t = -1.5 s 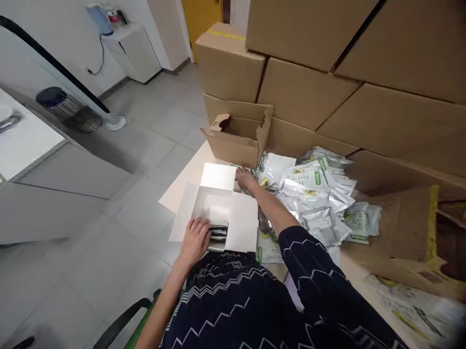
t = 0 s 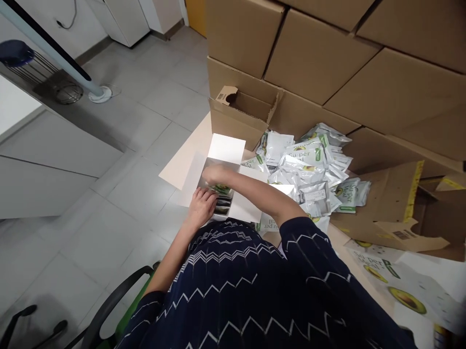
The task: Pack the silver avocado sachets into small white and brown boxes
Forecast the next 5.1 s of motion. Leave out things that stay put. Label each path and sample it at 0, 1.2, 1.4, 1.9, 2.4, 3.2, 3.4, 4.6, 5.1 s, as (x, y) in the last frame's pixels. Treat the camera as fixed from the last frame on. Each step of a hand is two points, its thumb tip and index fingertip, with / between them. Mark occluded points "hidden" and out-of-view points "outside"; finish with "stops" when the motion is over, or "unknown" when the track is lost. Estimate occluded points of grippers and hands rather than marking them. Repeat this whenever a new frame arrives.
silver avocado sachet: hidden (264, 147) (264, 147) (258, 153) (227, 165) (219, 189) (223, 186) (223, 186) hidden
silver avocado sachet: hidden hidden hidden hidden hidden (283, 193) (283, 193) (245, 161) (221, 185)
left hand: (216, 200)/(220, 197) (216, 199)/(219, 191) (216, 199)/(220, 192) (215, 199)/(219, 192) (216, 199)/(220, 193) (214, 198)/(215, 180) stops
right hand: (215, 184)/(213, 183) (244, 158)/(239, 159) (265, 161)/(267, 164) (266, 155)/(264, 159) (240, 165)/(233, 166) (220, 190)/(218, 190) (237, 174)/(232, 173) (254, 169)/(252, 162) (223, 184)/(223, 186)

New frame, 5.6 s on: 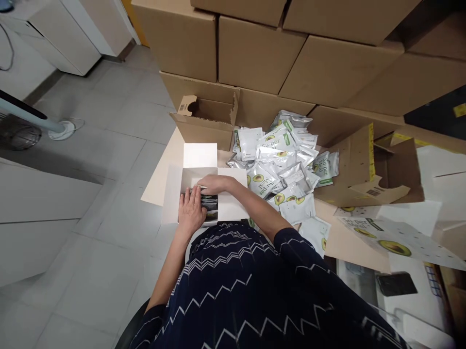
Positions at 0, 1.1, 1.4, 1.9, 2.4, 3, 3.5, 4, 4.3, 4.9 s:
silver avocado sachet: (263, 179) (246, 149) (202, 144) (202, 166) (196, 185) (202, 187) (202, 187) hidden hidden hidden
silver avocado sachet: hidden hidden hidden hidden (259, 179) (259, 179) (262, 182) (243, 152) (198, 174) (197, 183)
right hand: (205, 189)/(204, 191) (259, 155)/(260, 161) (219, 150)/(213, 147) (211, 164)/(214, 170) (201, 189)/(201, 191) (250, 166)/(252, 163) (260, 180)/(267, 180) (259, 153)/(258, 144) (202, 170)/(196, 168) (194, 185)/(199, 189)

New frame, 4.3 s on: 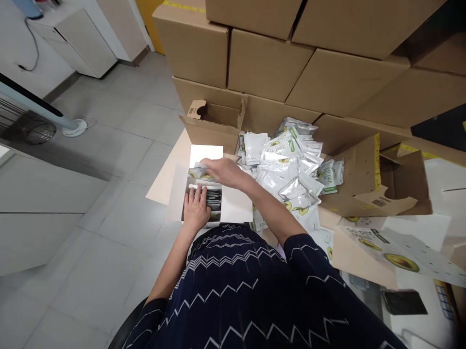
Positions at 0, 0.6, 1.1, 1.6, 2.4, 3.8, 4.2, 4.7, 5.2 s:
silver avocado sachet: (204, 174) (202, 184) (208, 184) (208, 184) hidden hidden hidden hidden hidden
silver avocado sachet: (271, 183) (271, 183) (267, 184) (267, 186) (198, 168) (204, 180) stops
silver avocado sachet: hidden hidden hidden hidden hidden (295, 231) (294, 213) (300, 203) (300, 209)
right hand: (208, 171)/(202, 169) (198, 186)/(203, 191) (263, 178)/(269, 168) (264, 179)/(264, 177) (209, 167)/(203, 164) (285, 234)/(283, 238) (278, 219)/(278, 224) (282, 209)/(283, 214) (292, 210)/(292, 214)

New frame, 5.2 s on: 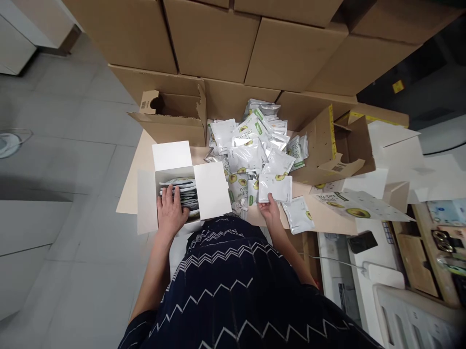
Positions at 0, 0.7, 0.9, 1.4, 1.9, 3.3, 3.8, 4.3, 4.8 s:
silver avocado sachet: (275, 189) (183, 157) (170, 173) (174, 180) (174, 181) (176, 180) hidden hidden hidden
silver avocado sachet: hidden hidden hidden hidden hidden (187, 155) (172, 175) (171, 180) (173, 183)
right hand: (269, 191)/(269, 195) (186, 168)/(186, 161) (177, 173)/(183, 167) (182, 178)/(180, 176) (176, 184)/(179, 183) (199, 157)/(197, 151) (180, 170)/(174, 170) (176, 176)/(175, 177) (180, 180)/(178, 182)

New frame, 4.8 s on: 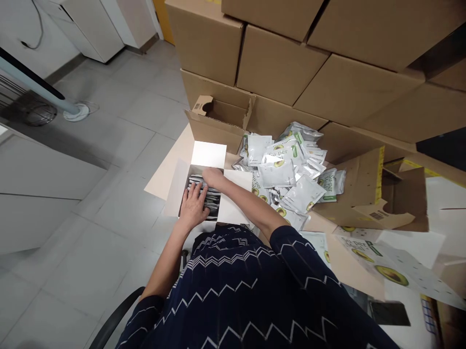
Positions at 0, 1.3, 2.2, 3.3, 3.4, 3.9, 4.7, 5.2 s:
small white box: (203, 193) (194, 188) (191, 185) (191, 187) (191, 186) (192, 188) (188, 183) (185, 179)
left hand: (204, 207)/(206, 187) (172, 228)/(180, 233) (181, 200)/(179, 196) (174, 192)/(165, 184) (172, 194)/(169, 189) (182, 220)/(175, 195) (188, 198)/(181, 188) (187, 201)/(180, 182)
right hand: (208, 177)/(205, 179) (227, 166)/(225, 164) (210, 175)/(210, 178) (199, 172)/(196, 148) (202, 170)/(196, 156) (225, 178)/(205, 174) (206, 171)/(202, 167) (238, 139)/(238, 130)

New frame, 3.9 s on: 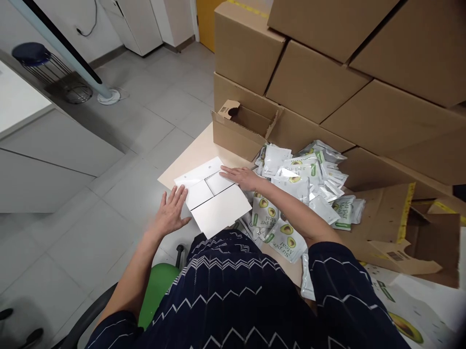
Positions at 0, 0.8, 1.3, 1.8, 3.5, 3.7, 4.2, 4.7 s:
small white box: (208, 186) (205, 182) (201, 178) (200, 175) (248, 125) stops
small brown cardboard box: (245, 130) (245, 130) (245, 127) hidden (251, 168) (227, 169) (202, 188) (200, 177)
left hand: (189, 215)/(187, 189) (199, 195)/(194, 184) (197, 198)/(194, 178) (194, 194)/(192, 174) unknown
right hand: (238, 182)/(219, 174) (221, 172)/(217, 167) (259, 146)/(260, 137) unknown

